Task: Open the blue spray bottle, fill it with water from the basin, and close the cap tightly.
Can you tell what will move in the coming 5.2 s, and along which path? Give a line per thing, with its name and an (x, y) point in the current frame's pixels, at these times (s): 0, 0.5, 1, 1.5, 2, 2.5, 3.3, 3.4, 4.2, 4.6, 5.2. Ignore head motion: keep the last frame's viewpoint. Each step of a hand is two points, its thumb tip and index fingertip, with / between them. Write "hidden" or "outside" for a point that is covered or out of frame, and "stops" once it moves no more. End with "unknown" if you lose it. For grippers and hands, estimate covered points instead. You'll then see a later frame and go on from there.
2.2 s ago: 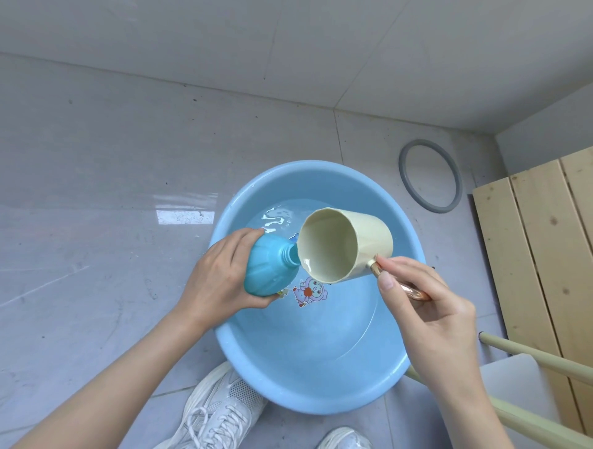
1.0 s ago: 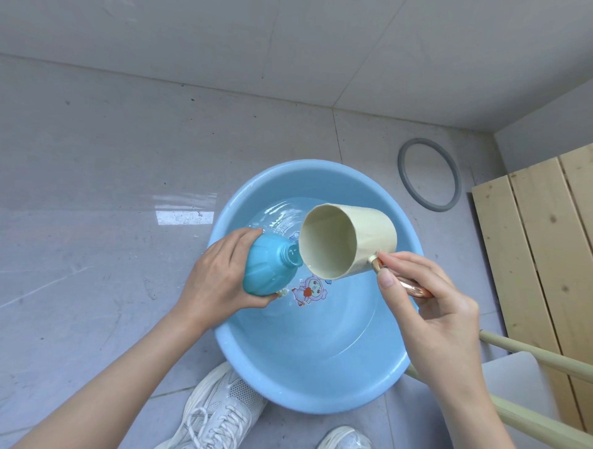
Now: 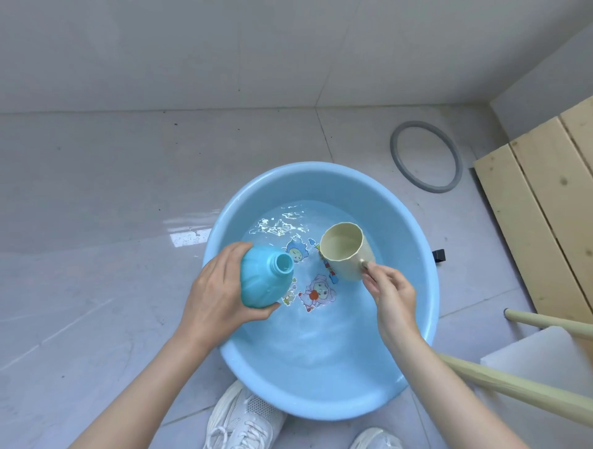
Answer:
blue spray bottle body: (263, 276) (263, 275) (287, 259) (354, 270) hidden hidden hidden hidden hidden hidden hidden
cream mug with gold handle: (346, 250) (339, 249) (333, 251) stops
left hand: (276, 306)/(248, 246) (275, 310)/(255, 248) (308, 291)/(280, 229) (377, 324)/(350, 231) unknown
right hand: (369, 265)/(368, 270) (333, 278)/(342, 284) (365, 272)/(367, 259) (517, 274)/(511, 230) outside outside unknown

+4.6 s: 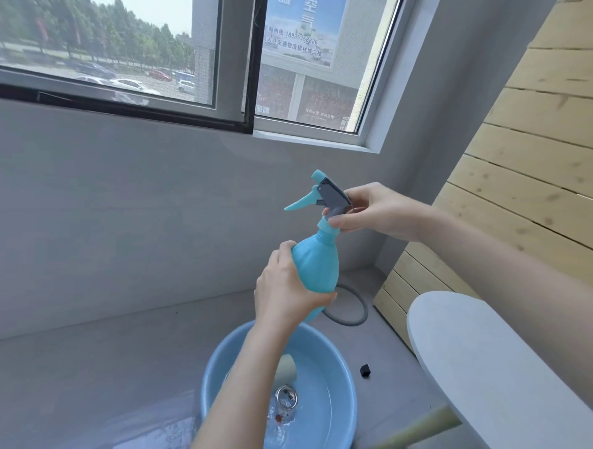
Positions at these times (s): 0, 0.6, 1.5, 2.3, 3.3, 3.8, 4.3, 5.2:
blue spray bottle body: (314, 269) (316, 267) (312, 268) (300, 264) (315, 268) (320, 260) (326, 254) (466, 311)
blue and gray trigger spray head: (331, 195) (329, 198) (331, 201) (312, 207) (321, 201) (330, 188) (347, 188) (506, 223)
left hand: (335, 290)/(301, 245) (338, 284)/(302, 239) (337, 285)/(298, 241) (327, 275)/(284, 240) (340, 282)/(301, 237) (350, 280)/(296, 224) (354, 283)/(306, 239) (496, 351)/(420, 278)
right hand: (332, 223)/(323, 216) (332, 226)/(322, 217) (326, 237)/(333, 187) (308, 220)/(322, 226) (312, 230)/(312, 201) (317, 210)/(329, 193) (330, 204)/(337, 186) (486, 226)/(501, 211)

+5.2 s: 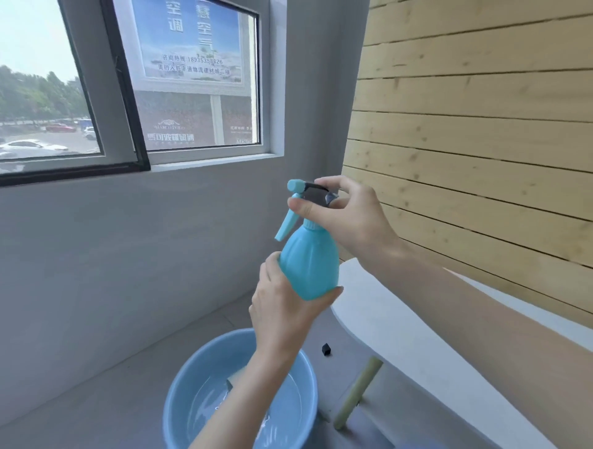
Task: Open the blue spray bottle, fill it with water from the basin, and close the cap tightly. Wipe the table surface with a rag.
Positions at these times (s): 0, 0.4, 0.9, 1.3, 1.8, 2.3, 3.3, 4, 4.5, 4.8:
blue spray bottle body: (310, 265) (408, 279) (584, 295) outside outside outside outside stops
blue and gray trigger spray head: (312, 193) (439, 202) outside outside outside outside outside stops
yellow-green rag with black trim: hidden hidden outside outside outside outside outside (536, 427) (401, 332) (344, 303)
left hand: (344, 287)/(287, 252) (447, 307)/(392, 257) outside/(586, 263) outside outside outside outside (518, 408)/(515, 398) (353, 289)/(342, 279) (321, 276)/(331, 290)
right hand: (287, 201)/(310, 186) (412, 205)/(430, 189) outside outside outside outside outside (528, 406)/(532, 401) (376, 319)/(392, 299) (328, 298)/(332, 279)

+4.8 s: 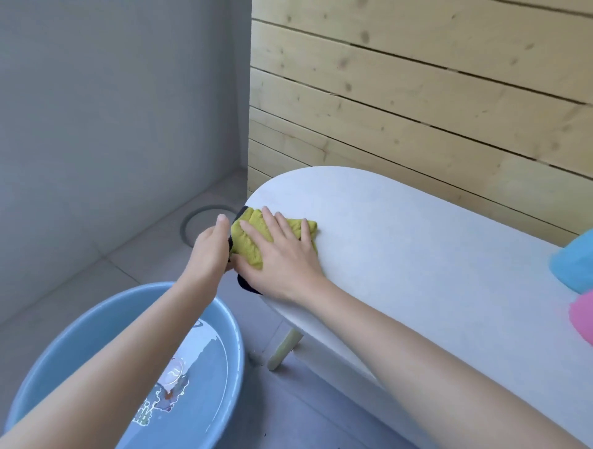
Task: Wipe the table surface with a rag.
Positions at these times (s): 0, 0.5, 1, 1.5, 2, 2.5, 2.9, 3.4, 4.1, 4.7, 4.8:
yellow-green rag with black trim: (266, 245) (302, 186) (353, 190) (328, 250) (420, 211) (420, 266) (483, 232) (554, 393) (492, 350) (484, 341) (413, 289)
left hand: (222, 217)/(242, 237) (238, 203)/(241, 222) (259, 207)/(242, 199) (280, 214)/(260, 199) (328, 241)/(313, 217) (387, 267)/(366, 236) (407, 290)/(377, 250) (446, 349)/(432, 301) (451, 422)/(431, 400) (452, 418)/(437, 404) (449, 417)/(436, 405)
right hand: (235, 254)/(242, 219) (294, 188)/(293, 171) (334, 191)/(337, 176) (344, 249)/(326, 221) (411, 213)/(413, 197) (443, 261)/(434, 236) (486, 237)/(495, 227) outside (572, 416)/(545, 355) (507, 373)/(506, 341) (431, 319)/(431, 288)

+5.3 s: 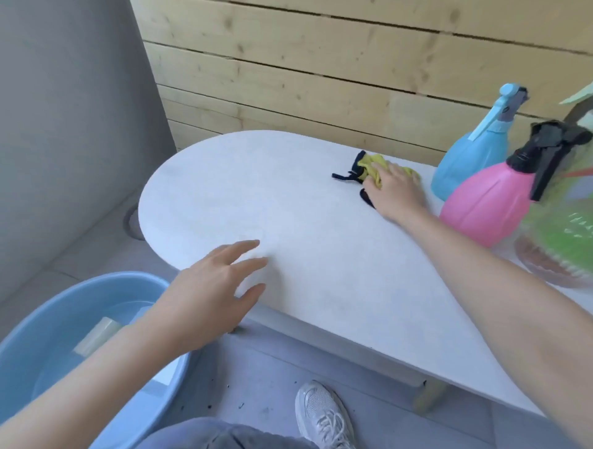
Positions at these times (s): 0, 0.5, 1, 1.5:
yellow-green rag with black trim: (380, 175) (188, 203) (301, 260) (517, 299)
left hand: (257, 280)/(261, 256) (185, 272)/(160, 244) (232, 276)/(216, 234) (423, 317)/(414, 268)
right hand: (367, 178)/(372, 166) (171, 214)/(180, 191) (305, 276)/(300, 241) (527, 319)/(495, 270)

